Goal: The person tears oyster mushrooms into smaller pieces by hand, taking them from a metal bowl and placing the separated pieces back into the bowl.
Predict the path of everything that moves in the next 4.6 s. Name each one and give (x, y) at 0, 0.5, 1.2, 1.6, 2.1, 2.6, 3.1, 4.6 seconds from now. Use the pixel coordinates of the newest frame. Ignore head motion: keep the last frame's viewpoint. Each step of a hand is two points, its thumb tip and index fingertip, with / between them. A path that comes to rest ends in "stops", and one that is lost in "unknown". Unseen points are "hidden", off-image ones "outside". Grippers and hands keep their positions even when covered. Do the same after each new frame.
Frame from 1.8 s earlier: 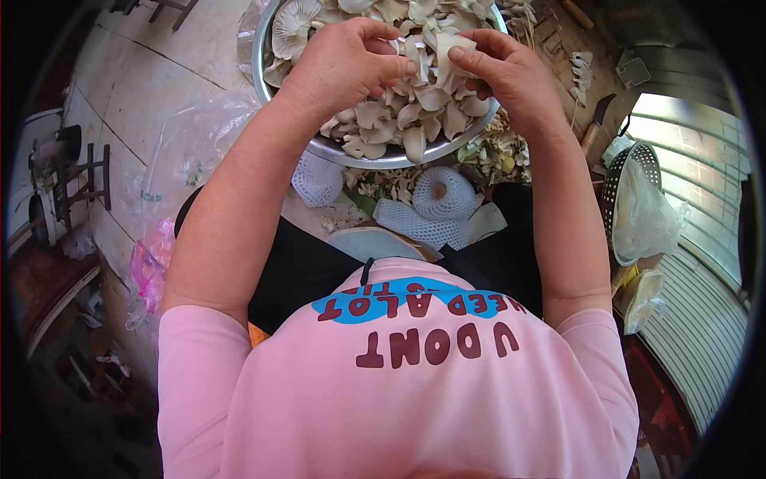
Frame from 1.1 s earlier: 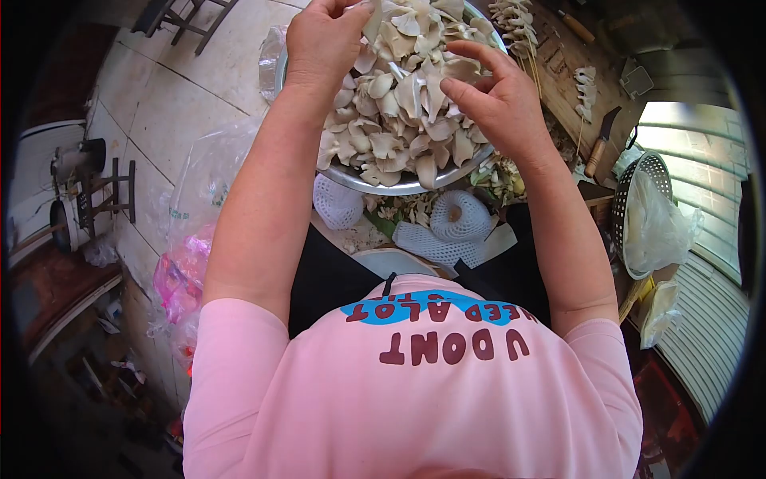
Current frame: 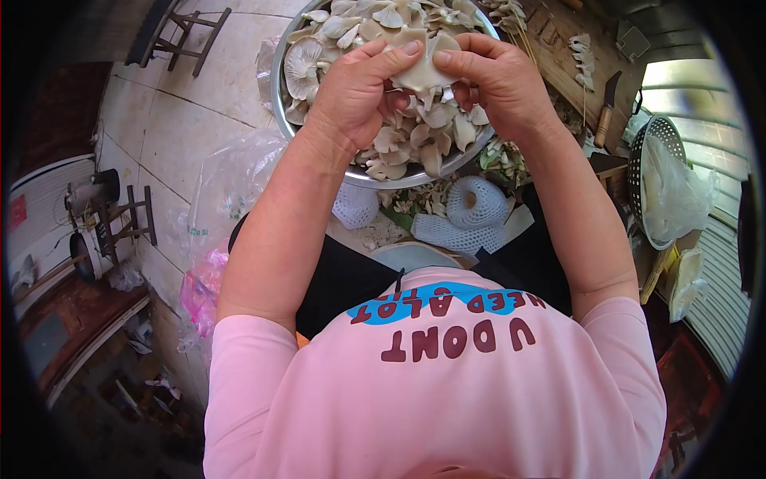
beige oyster mushroom cap: (424, 65) (444, 63) (472, 53) (450, 64) hidden hidden hidden hidden
left hand: (415, 44)/(425, 47) (430, 71)/(420, 62) (365, 39)/(360, 30) (347, 76)/(338, 68) (358, 121)/(344, 113) (375, 181)/(387, 164) (368, 153)/(370, 139) (323, 152)/(318, 137)
right hand: (440, 56)/(439, 62) (442, 59)/(440, 62) (467, 46)/(464, 53) (462, 66)/(473, 37) (436, 90)/(434, 68) (414, 165)/(414, 146) (414, 156)/(423, 150) (503, 117)/(496, 110)

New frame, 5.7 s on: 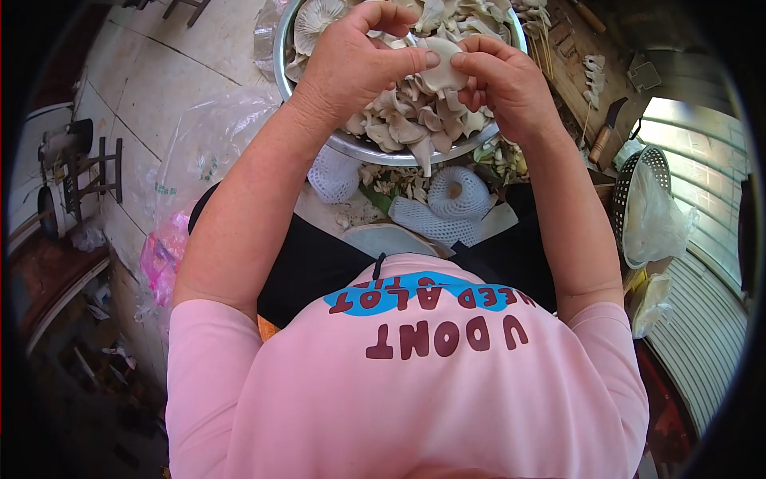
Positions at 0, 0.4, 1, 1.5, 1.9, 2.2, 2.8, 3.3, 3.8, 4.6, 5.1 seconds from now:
small white oyster mushroom: (443, 65) (440, 76) (404, 86) hidden hidden hidden hidden hidden hidden hidden hidden
small white oyster mushroom: hidden hidden hidden (339, 56) (381, 60) (418, 72) (409, 70) hidden hidden hidden hidden
broad cream oyster mushroom: hidden hidden hidden hidden hidden hidden hidden (335, 73) (343, 61) (411, 73) (407, 54)
left hand: (436, 60)/(418, 36) (435, 73)/(432, 64) (362, 75)/(359, 62) (335, 70)/(320, 50) (376, 80)/(375, 67) (412, 84)/(410, 65) (401, 65)/(399, 57) (316, 55)/(313, 50) (329, 76)/(322, 64) (424, 84)/(420, 65) (417, 50)/(416, 37)
right hand: (457, 55)/(453, 57) (447, 61)/(440, 61) (411, 75)/(412, 68) (407, 88)/(402, 75) (415, 79)/(412, 61) (421, 71)/(419, 61) (455, 38)/(451, 46) (420, 88)/(420, 67) (417, 97)/(416, 80) (431, 61)/(432, 64) (444, 48)/(441, 49)

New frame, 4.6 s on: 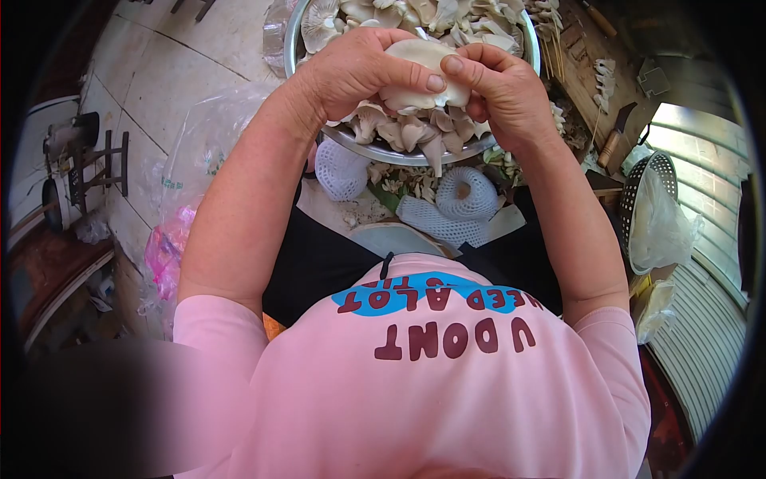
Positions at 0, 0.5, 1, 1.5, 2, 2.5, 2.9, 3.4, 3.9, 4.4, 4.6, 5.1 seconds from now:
broad cream oyster mushroom: (425, 72) (422, 53) (374, 31) (421, 78) (433, 58) (440, 71) (443, 91) (443, 63) hidden hidden hidden hidden
left hand: (439, 84)/(434, 65) (432, 49)/(431, 36) (376, 10)/(379, 7) (446, 95)/(437, 67) (447, 63)/(443, 41) (449, 76)/(436, 61) (449, 86)/(440, 69) (371, 41)/(369, 30) (325, 40)/(324, 36) (294, 74)/(291, 66) (304, 88)/(304, 78) (330, 69)/(343, 53)
right hand: (447, 61)/(447, 64) (459, 48)/(455, 49) (491, 32)/(482, 30) (441, 69)/(438, 71) (467, 44)/(457, 50) (462, 45)/(448, 51) (455, 63)/(445, 65) (450, 48)/(453, 51) (409, 76)/(404, 50) (414, 81)/(413, 63) (414, 84)/(414, 70) (413, 87)/(411, 75)

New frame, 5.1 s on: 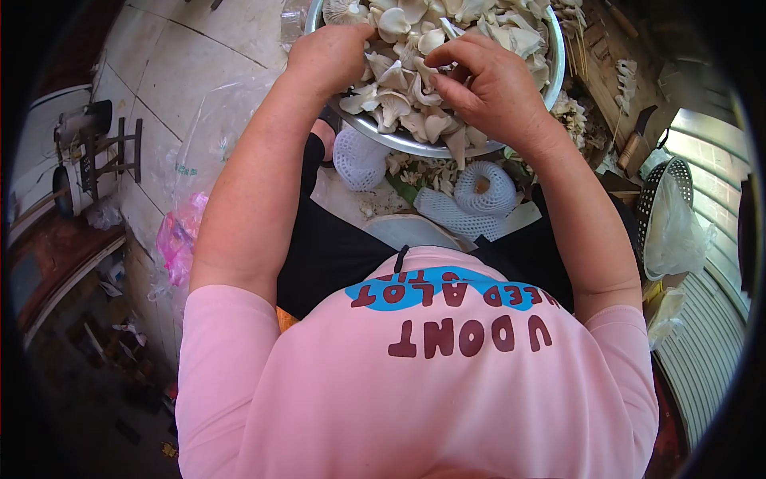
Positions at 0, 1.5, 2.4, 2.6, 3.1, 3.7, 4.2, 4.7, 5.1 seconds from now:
small rounded oyster mushroom: hidden hidden (364, 59) (424, 28) (443, 54) hidden hidden hidden hidden
left hand: (353, 57)/(366, 40) (412, 9)/(413, 8) (356, 66)/(348, 58) (409, 31)/(407, 26) (450, 52)/(442, 45) (357, 54)/(351, 47) (364, 47)/(368, 36) stops
right hand: (441, 78)/(438, 65) (475, 23)/(467, 25) (451, 74)/(446, 64) (457, 57)/(453, 46) (452, 66)/(452, 64) (454, 68)/(454, 56) (453, 79)/(448, 68) (454, 80)/(449, 71) (458, 83)/(452, 76)

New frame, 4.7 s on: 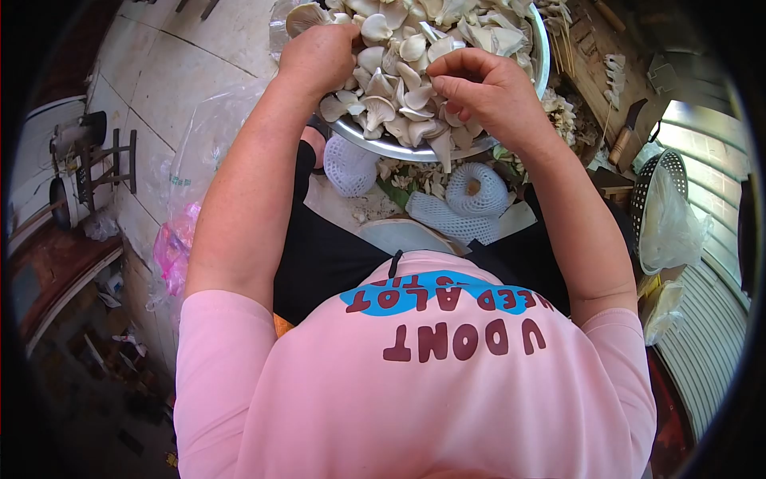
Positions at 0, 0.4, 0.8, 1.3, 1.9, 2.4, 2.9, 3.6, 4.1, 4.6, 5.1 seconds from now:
large round oyster mushroom: hidden hidden (389, 13) (450, 53) (456, 67) (449, 30) (470, 64) (473, 70) (491, 47) (482, 41) hidden
left hand: (348, 54)/(353, 42) (350, 51)/(349, 45) (360, 9)/outside (427, 16)/(441, 7) (464, 41)/(471, 39) (440, 27)/(445, 25) (462, 59)/(454, 50) (454, 38)/(473, 44) (444, 48)/(429, 31) (453, 63)/(445, 58) (343, 52)/(345, 54)
right hand: (434, 83)/(430, 75) (438, 86)/(432, 79) (437, 79)/(431, 73) (472, 46)/(459, 43) (478, 58)/(469, 59) (500, 33)/(495, 36) (477, 51)/(469, 55) (479, 48)/(467, 54) (488, 34)/(480, 40) (485, 31)/(473, 29) (445, 72)/(451, 29)

